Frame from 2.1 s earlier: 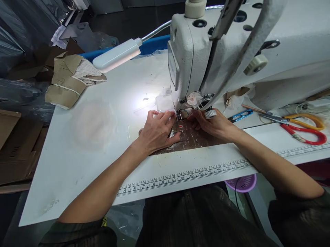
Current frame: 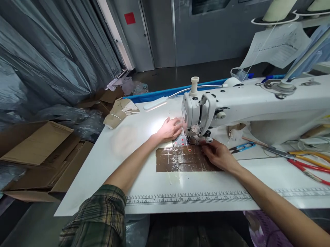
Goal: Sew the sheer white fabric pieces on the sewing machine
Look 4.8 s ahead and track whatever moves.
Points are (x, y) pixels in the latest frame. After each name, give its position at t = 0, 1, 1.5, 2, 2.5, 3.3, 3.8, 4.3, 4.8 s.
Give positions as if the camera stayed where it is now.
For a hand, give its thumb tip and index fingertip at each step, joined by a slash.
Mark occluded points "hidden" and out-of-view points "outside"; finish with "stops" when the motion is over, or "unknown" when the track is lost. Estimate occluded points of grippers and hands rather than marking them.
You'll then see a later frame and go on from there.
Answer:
sheer white fabric piece: hidden (121, 147) (182, 169) (177, 162) (184, 168) (177, 159) (175, 158) (165, 148) (158, 136)
left hand: (181, 131)/(183, 129) (120, 142)/(121, 146) (182, 169)/(183, 168) (171, 147)/(169, 148) (187, 160)/(187, 159) (175, 163)/(175, 144) (171, 164)/(168, 135) (161, 146)/(148, 126) (155, 140)/(144, 125)

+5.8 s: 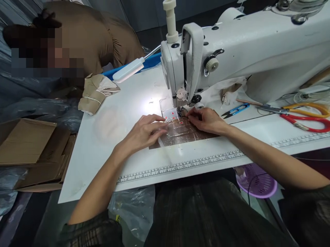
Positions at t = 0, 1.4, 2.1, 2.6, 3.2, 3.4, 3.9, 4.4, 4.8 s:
sheer white fabric piece: (172, 132) (167, 129) (175, 128) (176, 130) (177, 128) (177, 129) (176, 129) (173, 123) (174, 124)
right hand: (189, 119)/(187, 119) (181, 128)/(177, 122) (189, 122)/(179, 120) (188, 127)/(179, 124) (189, 129)/(179, 125) (190, 129)/(179, 126) (190, 134)/(179, 133) stops

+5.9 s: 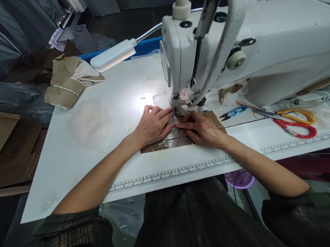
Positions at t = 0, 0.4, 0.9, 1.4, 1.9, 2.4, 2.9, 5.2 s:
sheer white fabric piece: (168, 118) (167, 115) (167, 116) (168, 115) (166, 111) (164, 108) (163, 106) (163, 95)
left hand: (173, 124)/(174, 116) (174, 125)/(176, 117) (172, 133)/(174, 129) (173, 137)/(175, 135) (172, 137)/(174, 133) (172, 136)/(175, 127) (174, 134)/(174, 123) (162, 103)/(169, 99)
right hand: (185, 131)/(175, 128) (185, 130)/(176, 128) (186, 130)/(176, 128) (187, 130)/(175, 128) (186, 130)/(174, 125) (183, 127)/(176, 120) (183, 126)/(175, 121) (193, 123)/(188, 119)

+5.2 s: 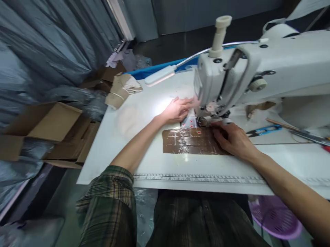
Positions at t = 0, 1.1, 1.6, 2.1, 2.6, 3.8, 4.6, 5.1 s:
sheer white fabric piece: hidden (168, 145) (180, 139) (176, 140) (177, 138) (171, 137) (172, 140) (171, 140)
left hand: (187, 111)/(193, 109) (169, 143)/(172, 144) (170, 129)/(171, 128) (169, 132)/(169, 133) (171, 125)/(165, 121) (173, 129)/(169, 122) (173, 129)/(169, 122) (169, 129)/(165, 120)
right hand: (215, 132)/(210, 129) (211, 135)/(207, 130) (213, 134)/(207, 129) (213, 133)/(207, 128) (184, 137)/(186, 139) (185, 143)/(180, 139) (183, 152)/(181, 156) (183, 155)/(183, 158)

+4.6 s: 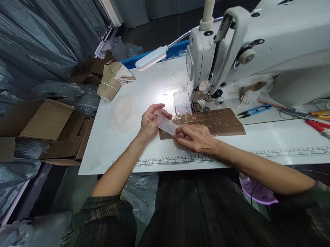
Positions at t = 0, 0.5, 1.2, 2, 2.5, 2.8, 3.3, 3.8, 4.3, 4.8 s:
sheer white fabric piece: (167, 125) (167, 126) (174, 126) (160, 100) (160, 100) (161, 97) (155, 96) (154, 97) (170, 122) (184, 135)
left hand: (167, 114)/(164, 108) (164, 115)/(159, 107) (171, 115)/(168, 104) (158, 83)/(158, 87) (164, 92)/(159, 85) (164, 92)/(159, 89) (158, 86)/(143, 77) (156, 87)/(145, 78) (163, 106)/(168, 106) (196, 130)/(193, 121)
right hand: (178, 136)/(177, 140) (178, 138)/(178, 142) (175, 116)/(180, 123) (163, 87)/(165, 91) (163, 88)/(166, 91) (165, 87)/(167, 91) (160, 88)/(162, 92) (156, 97)/(159, 96) (167, 119)/(170, 117) (260, 121)/(251, 111)

